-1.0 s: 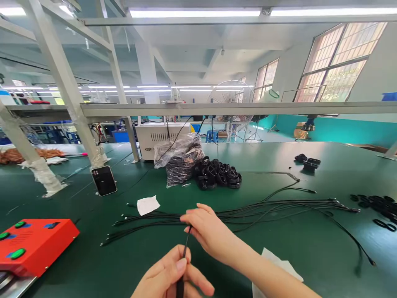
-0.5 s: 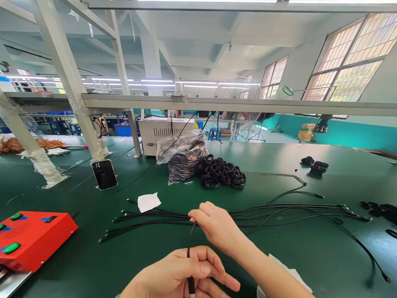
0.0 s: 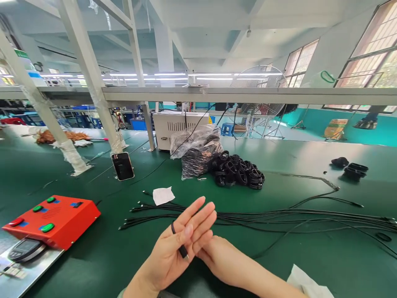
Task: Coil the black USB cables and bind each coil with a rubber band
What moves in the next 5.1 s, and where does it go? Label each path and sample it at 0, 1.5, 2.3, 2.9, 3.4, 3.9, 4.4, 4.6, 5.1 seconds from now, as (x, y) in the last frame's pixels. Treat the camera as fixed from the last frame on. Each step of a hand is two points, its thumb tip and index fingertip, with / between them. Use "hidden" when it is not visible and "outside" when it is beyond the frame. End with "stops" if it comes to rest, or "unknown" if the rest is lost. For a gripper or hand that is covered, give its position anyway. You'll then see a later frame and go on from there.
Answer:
black USB cable: (179, 240) (183, 240) (197, 252) (190, 245) (184, 237) (185, 233) (199, 263) (160, 251) (158, 217)
left hand: (192, 224)/(201, 201) (197, 227)/(206, 204) (205, 230)/(213, 217) (201, 231)/(214, 214) (203, 243)/(205, 203) (195, 219)/(196, 200) (213, 249)/(233, 260) (168, 223)/(188, 211) (157, 200)/(161, 185)
right hand: (196, 246)/(192, 250) (204, 253)/(201, 263) (209, 251)/(214, 250) unknown

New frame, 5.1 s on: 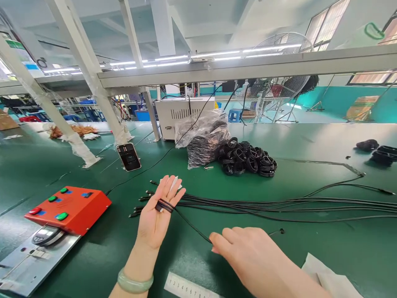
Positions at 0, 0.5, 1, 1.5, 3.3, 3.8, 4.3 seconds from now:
black USB cable: (164, 206) (209, 252) (170, 207) (202, 228) hidden hidden (202, 234)
left hand: (162, 190)/(166, 175) (218, 228)/(240, 235) (163, 187)/(174, 175) (210, 213)/(223, 217) unknown
right hand: (224, 247)/(224, 253) (221, 210)/(230, 213) (220, 229)/(221, 233) (218, 214)/(221, 223) unknown

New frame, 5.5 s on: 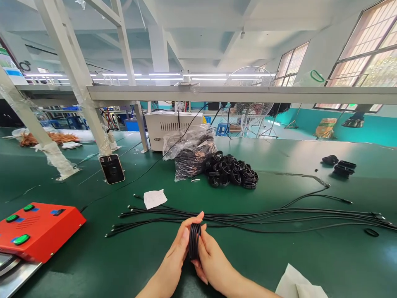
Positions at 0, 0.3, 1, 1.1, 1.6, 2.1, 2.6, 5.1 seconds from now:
black USB cable: (194, 241) (190, 237) (188, 237) (189, 238) (191, 238) (194, 243) (192, 249) hidden
left hand: (186, 227)/(202, 220) (195, 231)/(199, 227) (192, 228)/(196, 228) (194, 230)/(198, 230) (198, 232)/(202, 228) (203, 240)/(187, 209) (200, 253)/(205, 242) unknown
right hand: (195, 228)/(189, 241) (189, 233)/(184, 240) (191, 233)/(198, 268) (191, 234)/(199, 265) (193, 234)/(198, 257) (200, 236)/(201, 233) (202, 238)/(197, 237) outside

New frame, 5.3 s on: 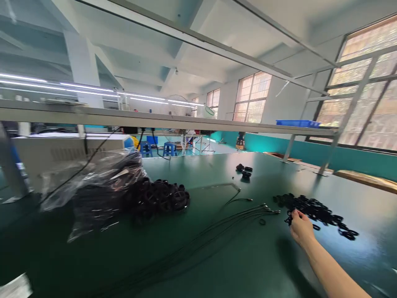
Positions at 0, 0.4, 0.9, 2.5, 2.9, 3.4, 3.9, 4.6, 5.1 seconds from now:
bunch of black rubber bands: (290, 219) (158, 237) (108, 265) stops
right hand: (288, 202)/(290, 201) (148, 220)/(151, 217) (126, 235)/(132, 228) outside outside outside outside outside outside

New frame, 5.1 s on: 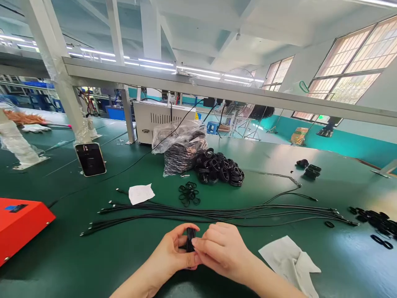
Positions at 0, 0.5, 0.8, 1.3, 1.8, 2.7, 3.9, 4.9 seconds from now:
black USB cable: (190, 240) (187, 237) (185, 239) (195, 250) (193, 242) (197, 234) (195, 240) (195, 245)
left hand: (204, 254)/(199, 228) (199, 255)/(196, 225) (195, 256)/(193, 222) (208, 278)/(207, 242) (204, 262)/(199, 224) (191, 230)/(195, 214) (202, 254)/(200, 221) (203, 260)/(198, 219)
right hand: (197, 245)/(197, 245) (203, 236)/(209, 244) (200, 236)/(196, 238) (200, 235)/(193, 229) (193, 238)/(204, 242) (207, 215)/(208, 228) (195, 236)/(208, 241) (195, 239)/(207, 242)

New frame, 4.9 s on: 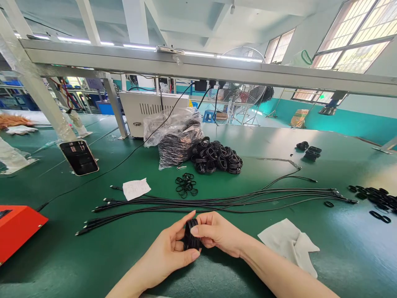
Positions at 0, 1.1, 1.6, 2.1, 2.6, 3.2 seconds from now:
black USB cable: (192, 236) (187, 232) (188, 235) (189, 231) (187, 233) (180, 240)
left hand: (200, 250)/(195, 210) (196, 238)/(194, 212) (196, 244)/(197, 215) (197, 246)/(194, 213) (196, 249)/(195, 218) (185, 258)/(186, 219)
right hand: (191, 231)/(205, 232) (186, 275)/(180, 207) (181, 265)/(176, 218) (188, 234)/(197, 234) (188, 233)/(196, 237) (199, 226)/(193, 229)

